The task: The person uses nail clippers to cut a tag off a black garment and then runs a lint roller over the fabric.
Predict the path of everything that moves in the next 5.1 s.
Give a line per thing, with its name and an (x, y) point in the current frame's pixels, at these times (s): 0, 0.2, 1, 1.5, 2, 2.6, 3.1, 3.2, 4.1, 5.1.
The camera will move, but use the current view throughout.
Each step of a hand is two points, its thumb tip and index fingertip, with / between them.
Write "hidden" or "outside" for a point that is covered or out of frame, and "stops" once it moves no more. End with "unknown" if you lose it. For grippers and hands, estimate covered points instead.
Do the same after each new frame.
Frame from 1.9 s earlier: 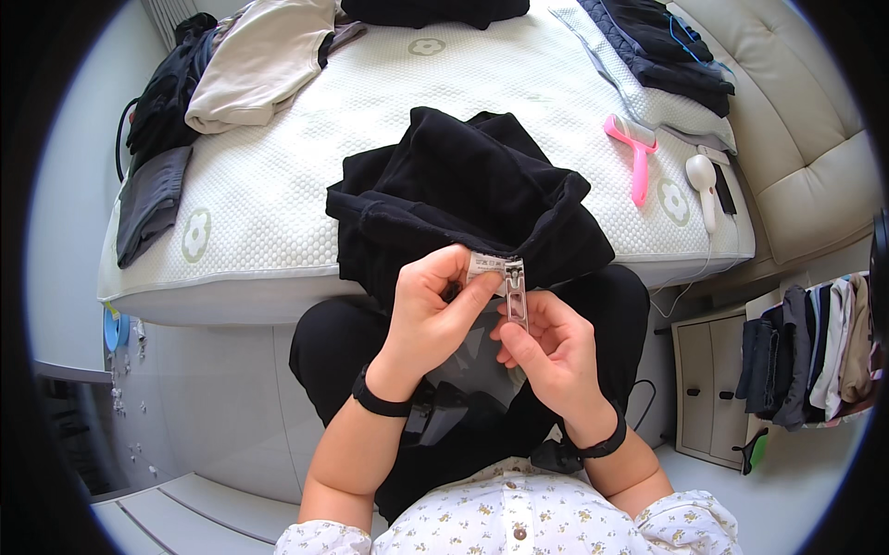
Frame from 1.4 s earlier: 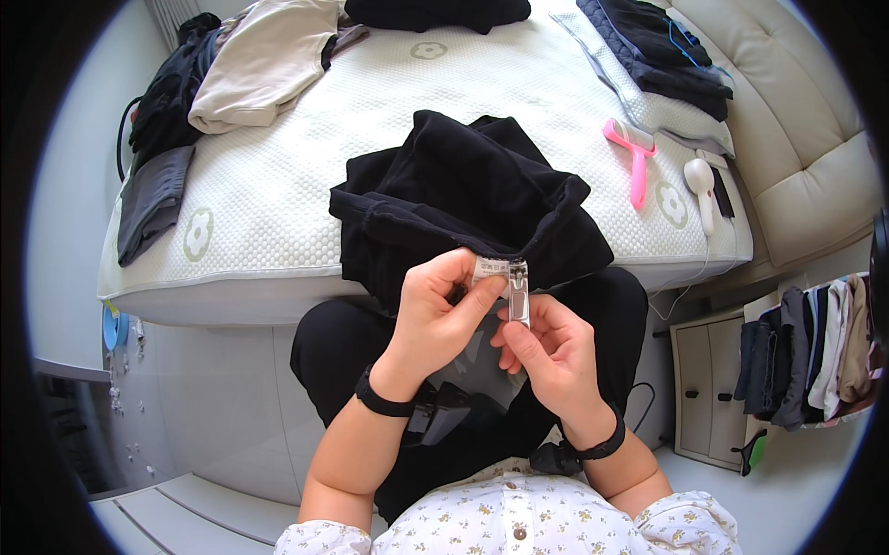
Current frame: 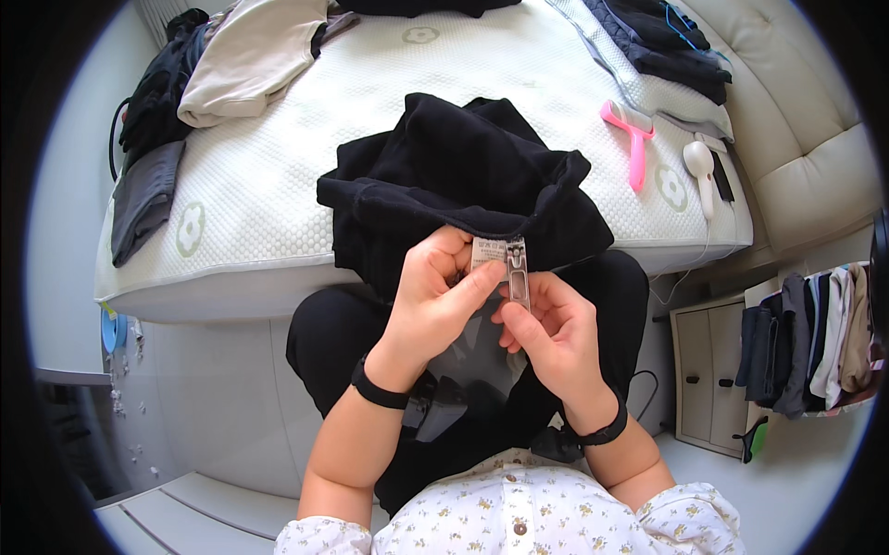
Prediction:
black garment: (461, 180) (463, 184) (467, 200) (466, 198) (465, 200) (465, 201) (463, 199) (462, 199) (457, 202) (454, 202)
left hand: (501, 267)/(502, 254) (501, 264)/(499, 257) (486, 243)/(496, 252) (495, 246)/(503, 253) stops

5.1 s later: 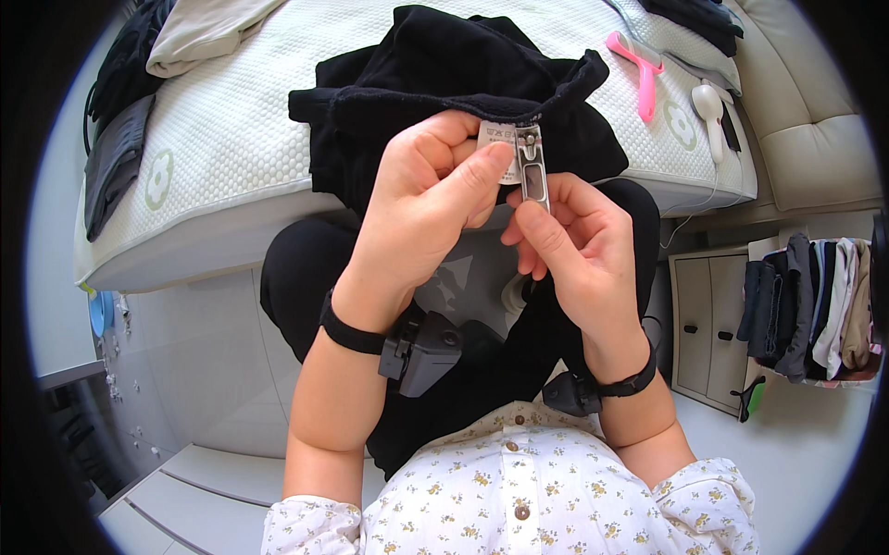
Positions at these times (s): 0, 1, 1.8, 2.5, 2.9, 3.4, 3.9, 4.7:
silver nail clippers: (532, 166) (531, 166) (532, 165) (534, 165) (534, 165) (534, 160) (561, 144) (530, 97)
black garment: (456, 92) (454, 91) (451, 90) (451, 91) (450, 91) (450, 88) (467, 67) (468, 53)
white garment tag: (499, 142) (498, 140) (498, 139) (500, 140) (500, 139) (498, 137) (477, 136) (433, 96)
left hand: (504, 145)/(512, 157) (509, 149)/(506, 159) (509, 143)/(516, 150) (513, 147)/(515, 155) (507, 146)/(518, 149) (509, 143)/(517, 148) (485, 164)/(456, 108) (429, 94)/(424, 104)
right hand: (517, 208)/(518, 209) (518, 201)/(517, 211) (518, 205)/(514, 209) (521, 206)/(519, 208) (519, 206)/(516, 206) (531, 199)/(523, 202) (559, 176)/(533, 168) (555, 126)/(535, 95)

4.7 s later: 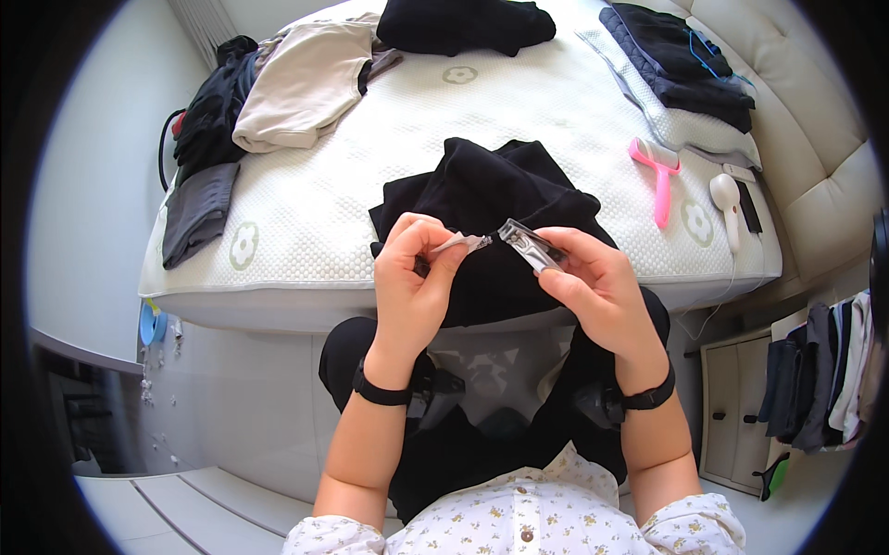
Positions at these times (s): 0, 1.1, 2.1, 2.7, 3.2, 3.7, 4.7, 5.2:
silver nail clippers: (529, 246) (535, 243) (522, 282) (546, 256) (560, 264) (552, 280) (543, 269) (541, 291)
black garment: (489, 208) (451, 205) (466, 217) (482, 216) stops
white garment tag: (464, 243) (466, 253) (503, 314) (501, 291) (512, 281) (520, 267) (511, 285) (516, 288)
left hand: (461, 241)/(457, 249) (459, 248)/(459, 252) (495, 310)/(487, 261) (477, 281)/(503, 276) (497, 274)/(500, 257) (494, 295)/(510, 245) (502, 276)/(510, 251) (510, 283)/(511, 248)
right hand: (544, 270)/(536, 241) (547, 268)/(533, 221) (545, 281)/(530, 261) (561, 269)/(552, 252) (573, 282)/(564, 279) (560, 292)/(553, 273) (565, 280)/(561, 284) (544, 306)/(548, 299)

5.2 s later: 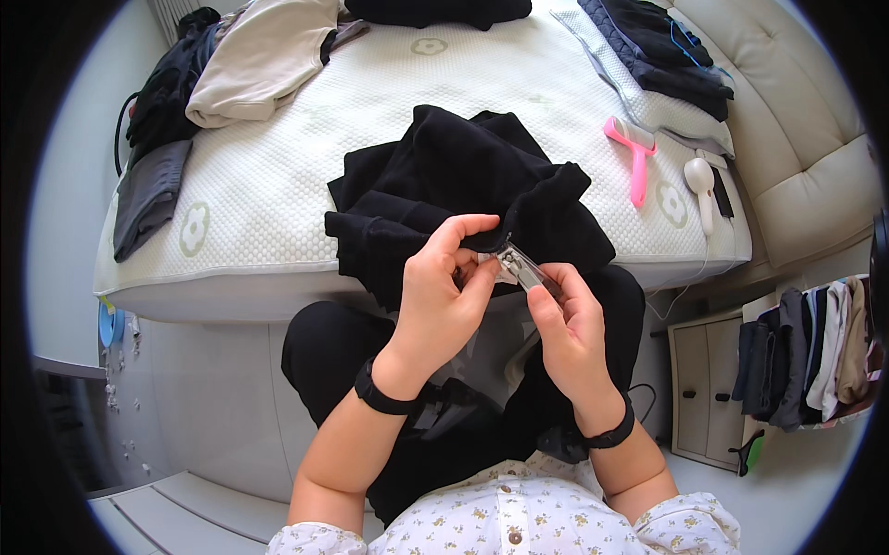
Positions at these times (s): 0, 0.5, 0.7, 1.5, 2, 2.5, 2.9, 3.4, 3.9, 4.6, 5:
white garment tag: (497, 268) (501, 269) (502, 266) (496, 266) (496, 264) (496, 257) (498, 256) (496, 254) (494, 258) (478, 260) (477, 266)
left hand: (491, 262)/(492, 224) (490, 263)/(491, 226) (493, 263)/(494, 225) (490, 259)/(495, 225) (478, 239)/(506, 228) (494, 251)/(506, 223) (496, 248)/(508, 220) (497, 249)/(508, 219) (491, 247)/(502, 215) (463, 256)/(460, 232) (448, 252)/(452, 252)
right hand: (531, 287)/(531, 280) (528, 293)/(538, 283) (529, 293)/(544, 280) (517, 296)/(534, 283) (520, 292)/(518, 290) (524, 289)/(517, 291) (523, 288)/(515, 290) (522, 285)/(513, 286) (516, 282)/(501, 279) (502, 297)/(502, 284) (513, 287)/(507, 279)

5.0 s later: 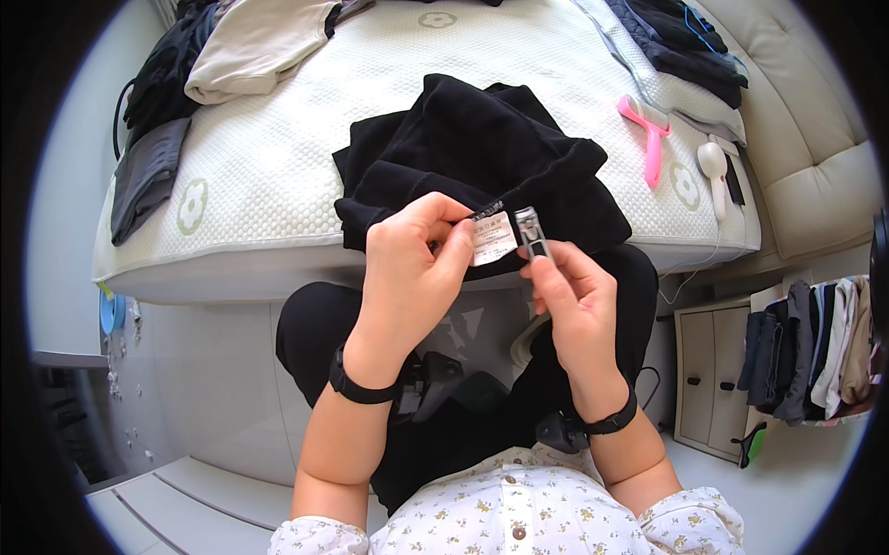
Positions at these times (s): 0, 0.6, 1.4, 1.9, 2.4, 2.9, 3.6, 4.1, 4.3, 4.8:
silver nail clippers: (533, 237) (527, 257) (517, 250) (522, 256) (541, 258) (535, 264) (524, 277) (526, 277) (524, 276) (518, 279)
white garment tag: (492, 239) (500, 254) (484, 253) (494, 258) (502, 269) (501, 272) (503, 283) (504, 282) stops
left hand: (461, 223)/(465, 223) (477, 237)/(479, 237) (453, 241)/(454, 246) (465, 253)/(469, 259) (460, 257)/(470, 262) (467, 260)/(474, 265) (476, 263)/(479, 264) (496, 269)/(486, 254) (498, 273)/(489, 251) (496, 271)/(489, 247)
right hand: (530, 261)/(523, 253) (520, 279)/(539, 261) (514, 274)/(538, 250) (518, 285)/(537, 261) (543, 280)/(559, 250) (534, 285)/(544, 264) (528, 296)/(523, 297) (528, 296)/(525, 293) (527, 296)/(523, 295) (519, 300)/(516, 299)

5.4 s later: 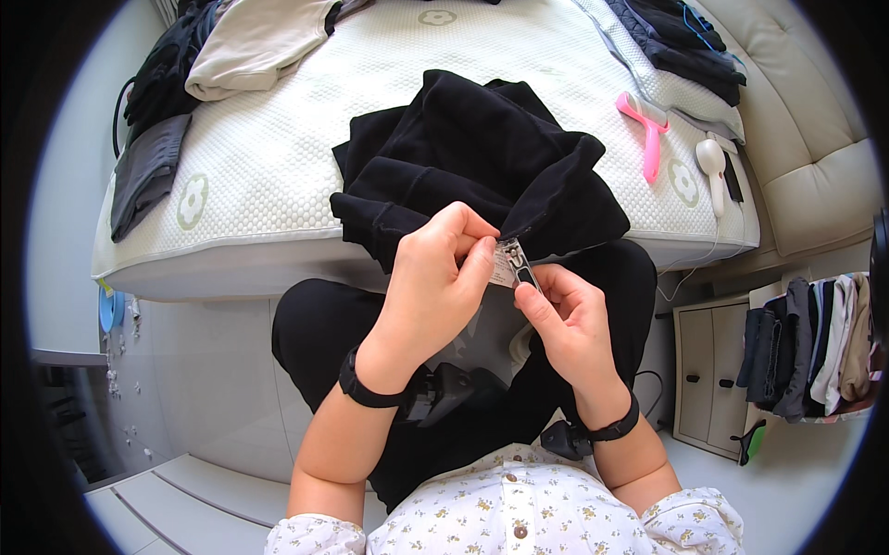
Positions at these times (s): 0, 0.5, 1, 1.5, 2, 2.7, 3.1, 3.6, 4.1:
silver nail clippers: (520, 265) (521, 263) (520, 267) (531, 271) (531, 270) (556, 245) (530, 174) (553, 207) (599, 124)
black garment: (474, 160) (476, 160) (476, 160) (476, 162) (475, 162) (474, 151) (467, 152) (483, 134) (511, 145)
white garment tag: (501, 266) (503, 265) (503, 267) (505, 274) (505, 272) (488, 236) (470, 243) (469, 152) (580, 194)
left hand: (486, 239)/(488, 241) (488, 236)/(488, 241) (487, 236)/(487, 244) (488, 243)/(493, 245) (491, 244)/(495, 254) (489, 247)/(477, 228) (469, 241)/(467, 228) (491, 125)/(478, 156) (595, 203)/(591, 199)
right hand: (518, 288)/(516, 288) (517, 286)/(514, 287) (519, 290)/(516, 287) (528, 292)/(528, 282) (527, 290)/(531, 279) (556, 269)/(550, 257) (543, 193)/(528, 192) (554, 228)/(524, 194) (629, 129)/(602, 157)

